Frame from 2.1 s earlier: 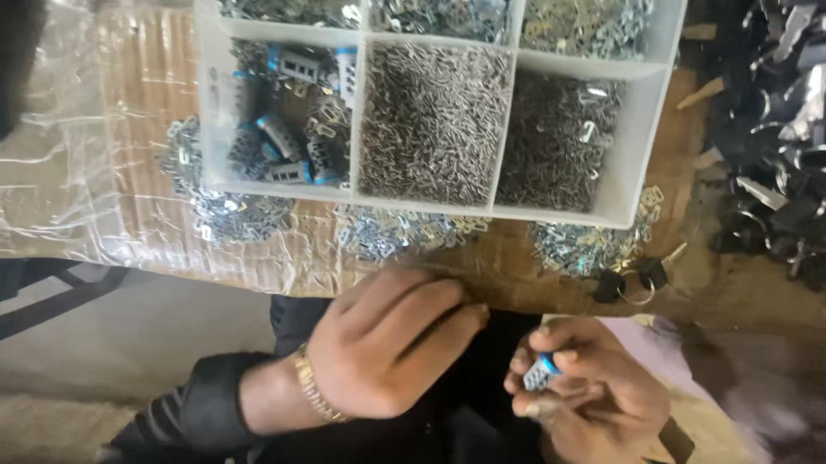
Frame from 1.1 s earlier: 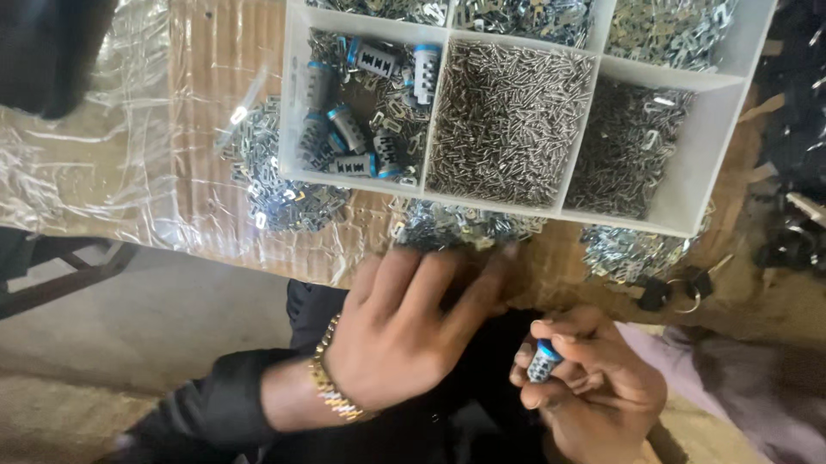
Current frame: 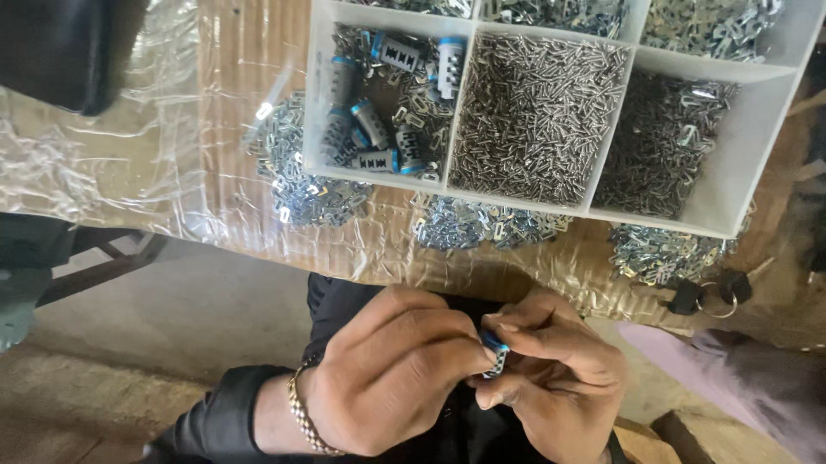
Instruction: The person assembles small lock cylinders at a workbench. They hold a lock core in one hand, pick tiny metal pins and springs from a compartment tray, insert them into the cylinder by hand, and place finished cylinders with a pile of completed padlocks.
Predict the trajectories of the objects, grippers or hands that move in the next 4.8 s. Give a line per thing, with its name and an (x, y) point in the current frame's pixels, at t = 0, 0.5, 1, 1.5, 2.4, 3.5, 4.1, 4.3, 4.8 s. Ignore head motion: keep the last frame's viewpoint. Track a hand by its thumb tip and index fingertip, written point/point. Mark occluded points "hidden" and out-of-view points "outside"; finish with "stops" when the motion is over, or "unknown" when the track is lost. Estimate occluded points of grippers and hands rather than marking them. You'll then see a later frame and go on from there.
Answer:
grey lock core with blue cap: (494, 356) (556, 365) (513, 355) (448, 369) (507, 373) (555, 384) (544, 370) (548, 404) (636, 384)
left hand: (473, 344)/(480, 334) (453, 305)/(468, 270) (461, 375)/(460, 366) (432, 382)/(410, 353) (319, 243)/(314, 247) (465, 318)/(478, 303) (514, 403)/(543, 395) (547, 405)/(557, 349) (553, 318)/(566, 277)
right hand: (485, 375)/(498, 333) (542, 390)/(571, 344) (510, 377)/(534, 325) (454, 393)/(453, 347) (503, 401)/(526, 344) (544, 404)/(567, 360) (552, 404)/(566, 359) (556, 427)/(577, 389) (619, 409)/(675, 373)

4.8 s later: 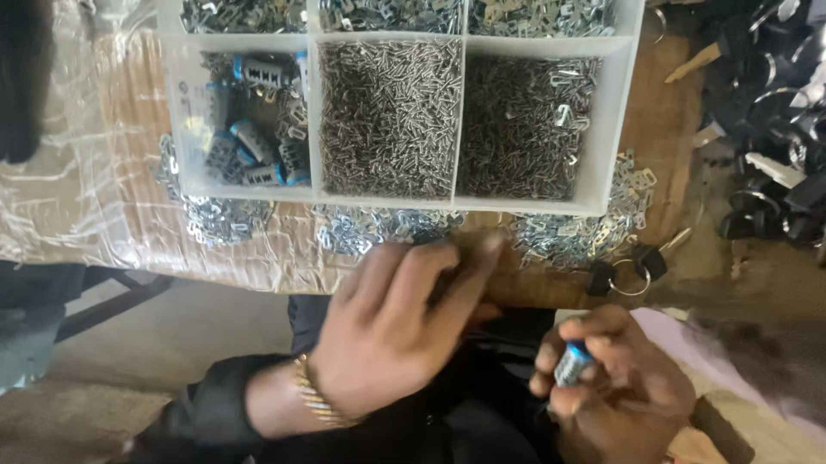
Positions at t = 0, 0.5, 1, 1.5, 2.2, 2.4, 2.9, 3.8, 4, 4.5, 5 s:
grey lock core with blue cap: (572, 363) (493, 351) (562, 381) (468, 340) hidden hidden hidden hidden hidden hidden hidden
grey lock core with blue cap: (259, 72) (259, 72) (259, 72) (259, 72) (375, 61) (413, 57) (516, 47) (497, 152) (490, 154) (486, 137) (486, 154)
black-headed keys on a ring: (627, 272) (627, 272) (627, 272) (424, 322) hidden hidden hidden hidden hidden hidden hidden
left hand: (473, 306)/(477, 265) (450, 384)/(452, 370) (519, 392)/(534, 347) (419, 359)/(388, 334) (176, 182)/(118, 115) (263, 138)/(248, 55) (364, 165)/(353, 125) (421, 148)/(390, 118) (426, 137)/(395, 112) (418, 160)/(403, 146) (416, 139)/(391, 104)
right hand: (560, 390)/(604, 348) (485, 381)/(508, 333) (582, 414)/(587, 361) (501, 343)/(497, 316) (484, 332)/(524, 226) (492, 212)/(495, 142) (500, 81)/outside (494, 164)/(512, 108) (482, 158)/(495, 104) (481, 160)/(501, 92) (491, 170)/(518, 100)

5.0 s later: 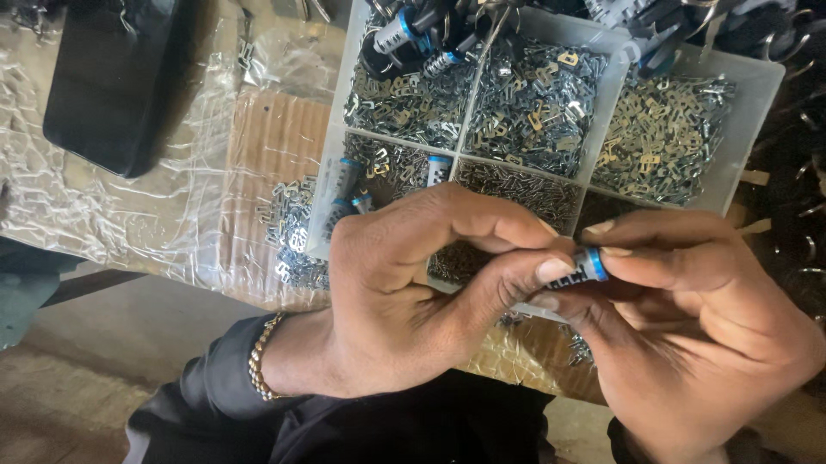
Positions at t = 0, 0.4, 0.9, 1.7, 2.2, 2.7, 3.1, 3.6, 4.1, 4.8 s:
grey lock core with blue cap: (577, 269) (581, 265) (600, 236) (593, 239) (594, 242) (592, 245) (590, 247) (593, 248) (583, 258) (590, 249)
left hand: (550, 270)/(535, 237) (552, 284)/(539, 260) (532, 258)/(536, 230) (545, 244)/(531, 216) (523, 229)/(532, 201) (548, 236)/(534, 217) (542, 256)/(546, 233) (551, 280)/(542, 250) (553, 279)/(533, 255) (547, 269)/(541, 243)
right hand: (580, 286)/(621, 241) (564, 277)/(611, 244) (585, 255)/(640, 203) (587, 251)/(623, 205) (583, 252)/(631, 214) (578, 261)/(627, 224) (583, 263)/(630, 218) (582, 269)/(630, 226) (577, 272)/(620, 238) (583, 263)/(632, 218)

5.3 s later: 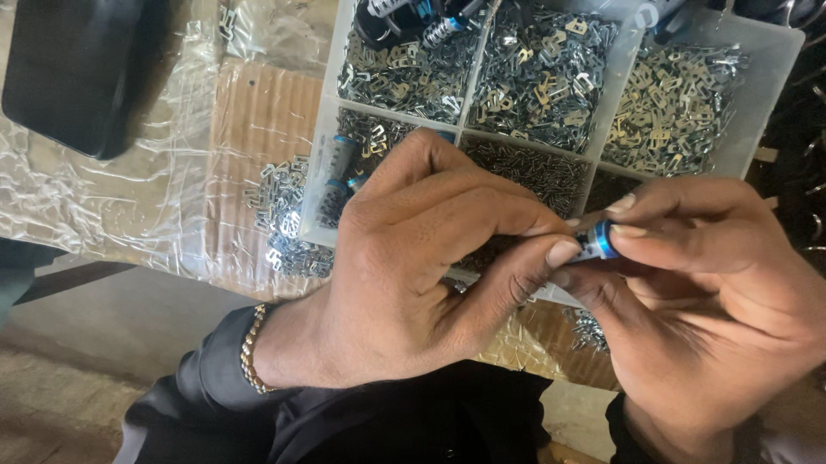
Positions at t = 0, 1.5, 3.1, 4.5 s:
grey lock core with blue cap: (591, 244) (601, 219) (586, 421) (716, 450)
left hand: (561, 257)/(543, 232) (540, 256)/(533, 235) outside (302, 349)/(313, 328)
right hand: (586, 254)/(633, 219) (596, 246)/(644, 202) (563, 444)/(615, 428) (670, 458)/(753, 456)

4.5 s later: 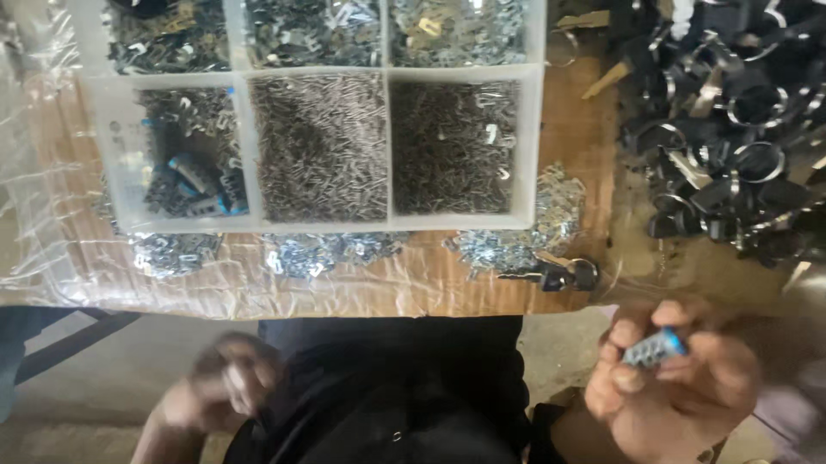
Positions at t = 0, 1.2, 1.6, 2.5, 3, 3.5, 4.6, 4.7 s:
grey lock core with blue cap: (654, 347) (529, 396) (495, 370) (453, 376) (467, 362) (412, 365) (452, 364) (464, 370)
left hand: (270, 355)/(277, 332) (416, 307)/(426, 247) (385, 369)/(407, 348) (435, 385)/(427, 349) (406, 372)/(407, 360) (364, 386)/(353, 378) (393, 325)/(383, 279) (388, 324)/(381, 268)
right hand: (616, 367)/(686, 342) (510, 420)/(542, 381) (482, 393)/(509, 351) (456, 404)/(469, 365) (468, 384)/(486, 335) (410, 403)/(422, 352) (443, 386)/(455, 341) (457, 391)/(473, 343)

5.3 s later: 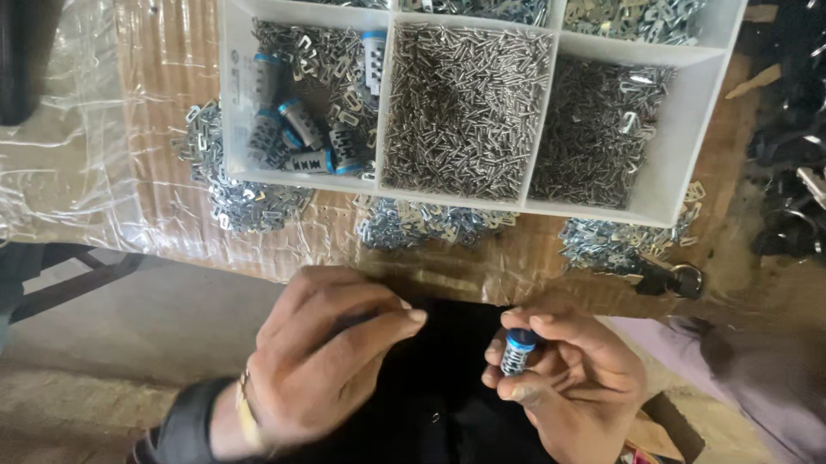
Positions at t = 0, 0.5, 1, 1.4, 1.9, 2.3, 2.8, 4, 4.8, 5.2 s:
grey lock core with blue cap: (516, 353) (460, 346) (437, 342) (468, 352) (467, 377) (447, 380) (491, 362) (573, 383) (448, 346) (422, 347)
left hand: (414, 332)/(432, 316) (408, 356)/(409, 340) (357, 294)/(330, 235) (349, 286)/(310, 214) (343, 300)/(332, 265) (274, 238)/(297, 236) (332, 290)/(329, 284) (487, 342)/(509, 324) (382, 396)/(399, 376) (361, 402)/(368, 389)
right hand: (506, 381)/(536, 329) (460, 367)/(477, 322) (435, 371)/(448, 319) (468, 377)/(482, 328) (462, 397)/(480, 355) (435, 406)/(457, 356) (475, 395)/(504, 342) (564, 411)/(596, 370) (445, 372)/(459, 330) (424, 380)/(430, 340)

